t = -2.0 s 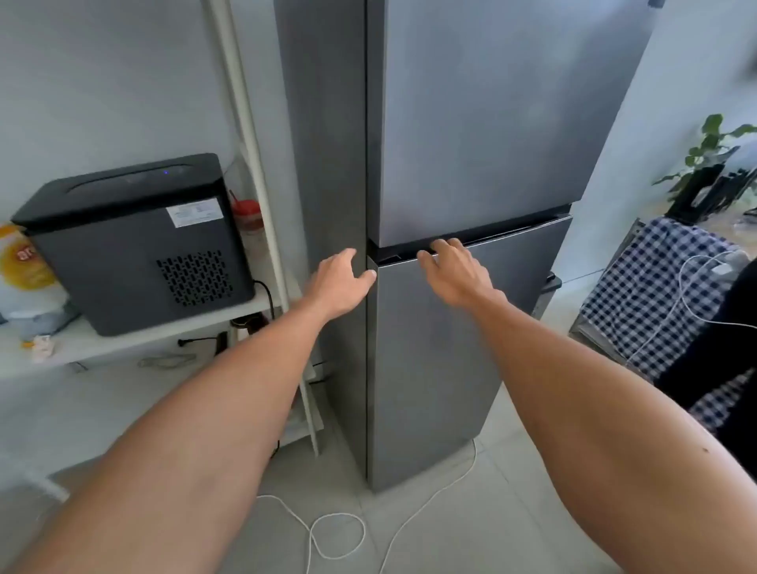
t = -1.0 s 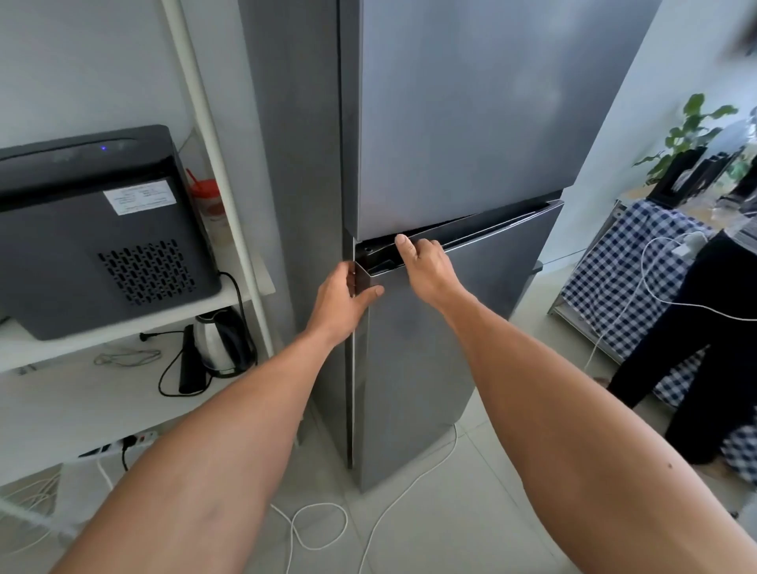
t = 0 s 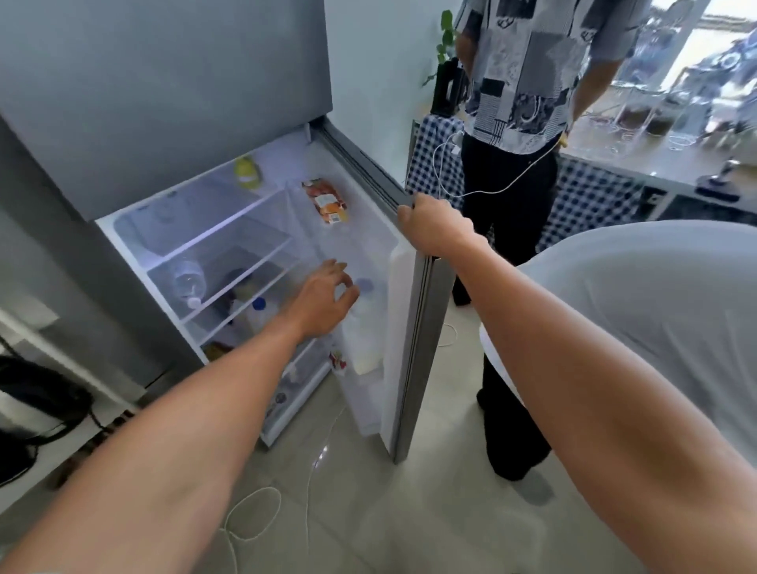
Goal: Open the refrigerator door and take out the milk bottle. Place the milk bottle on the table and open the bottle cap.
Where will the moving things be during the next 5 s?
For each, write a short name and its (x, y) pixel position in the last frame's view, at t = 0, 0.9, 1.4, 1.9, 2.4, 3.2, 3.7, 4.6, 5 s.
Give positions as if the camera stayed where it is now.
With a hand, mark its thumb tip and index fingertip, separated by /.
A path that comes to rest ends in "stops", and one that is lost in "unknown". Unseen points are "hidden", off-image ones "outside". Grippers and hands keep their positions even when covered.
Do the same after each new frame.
gray lower refrigerator door: (378, 293) (399, 262) (400, 270) (372, 301) (298, 339) (258, 297) (266, 282) (266, 288) (266, 288)
translucent plastic milk bottle: (365, 334) (403, 323) (374, 326) (306, 355) (170, 366) (55, 340) (65, 336) (153, 296) (259, 274)
blue bottle cap: (364, 286) (400, 278) (333, 311) (281, 294) (139, 287) outside outside (95, 212) (245, 193)
left hand: (355, 288)/(351, 289) (387, 292)/(407, 311) (332, 320)/(349, 324) (263, 306)/(279, 323) (113, 302)/(134, 333) outside outside (72, 230)/(83, 273) (221, 205)/(216, 241)
right hand: (408, 208)/(417, 218) (454, 187)/(469, 203) (449, 189)/(464, 200) (420, 213)/(427, 225) (270, 247)/(307, 235) (155, 268)/(157, 229) (154, 275)/(138, 224) (202, 290)/(182, 320) (304, 281)/(281, 306)

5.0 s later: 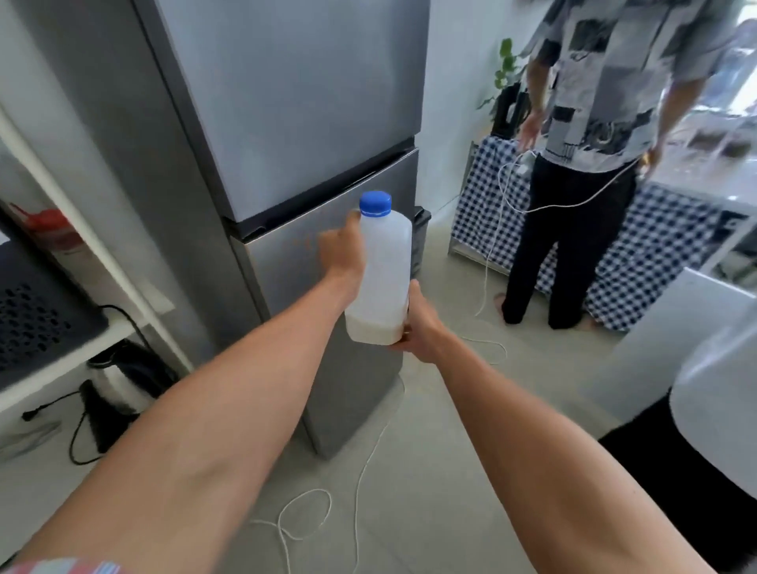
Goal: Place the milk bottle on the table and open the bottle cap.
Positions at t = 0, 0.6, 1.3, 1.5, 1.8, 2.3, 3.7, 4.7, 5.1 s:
translucent plastic milk bottle: (380, 273) (674, 375) hidden hidden hidden hidden hidden hidden hidden
blue bottle cap: (375, 202) (737, 298) hidden hidden hidden hidden hidden hidden hidden
left hand: (360, 211)/(353, 242) (697, 298)/(675, 329) unknown
right hand: (411, 284)/(387, 305) (718, 406)/(652, 402) unknown

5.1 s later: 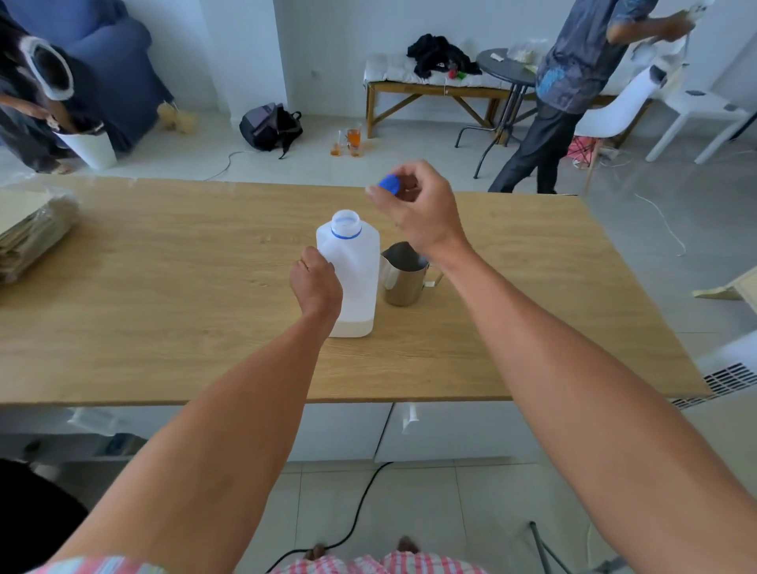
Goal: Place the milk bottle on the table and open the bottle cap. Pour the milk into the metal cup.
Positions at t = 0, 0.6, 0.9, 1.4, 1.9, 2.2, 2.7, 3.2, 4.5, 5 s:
translucent plastic milk bottle: (350, 279) (351, 277) (350, 278) (351, 277) (350, 277) (343, 281) (332, 303) (333, 297) (328, 287) (327, 287)
blue bottle cap: (389, 186) (403, 326) stops
left hand: (313, 257)/(319, 272) (315, 260)/(315, 271) (316, 259)/(313, 271) (314, 260)/(314, 272) (317, 247)/(316, 271) (330, 225)/(313, 249) (355, 236)/(341, 261) (370, 244)/(355, 266) (377, 243)/(362, 259) (378, 244)/(364, 259)
right hand: (373, 190)/(390, 186) (391, 337)/(401, 318) (388, 339)/(401, 317) (437, 263)/(432, 268) (431, 292)/(414, 297) (417, 296)/(406, 300) (418, 299)/(408, 300) (422, 298)/(410, 302) stops

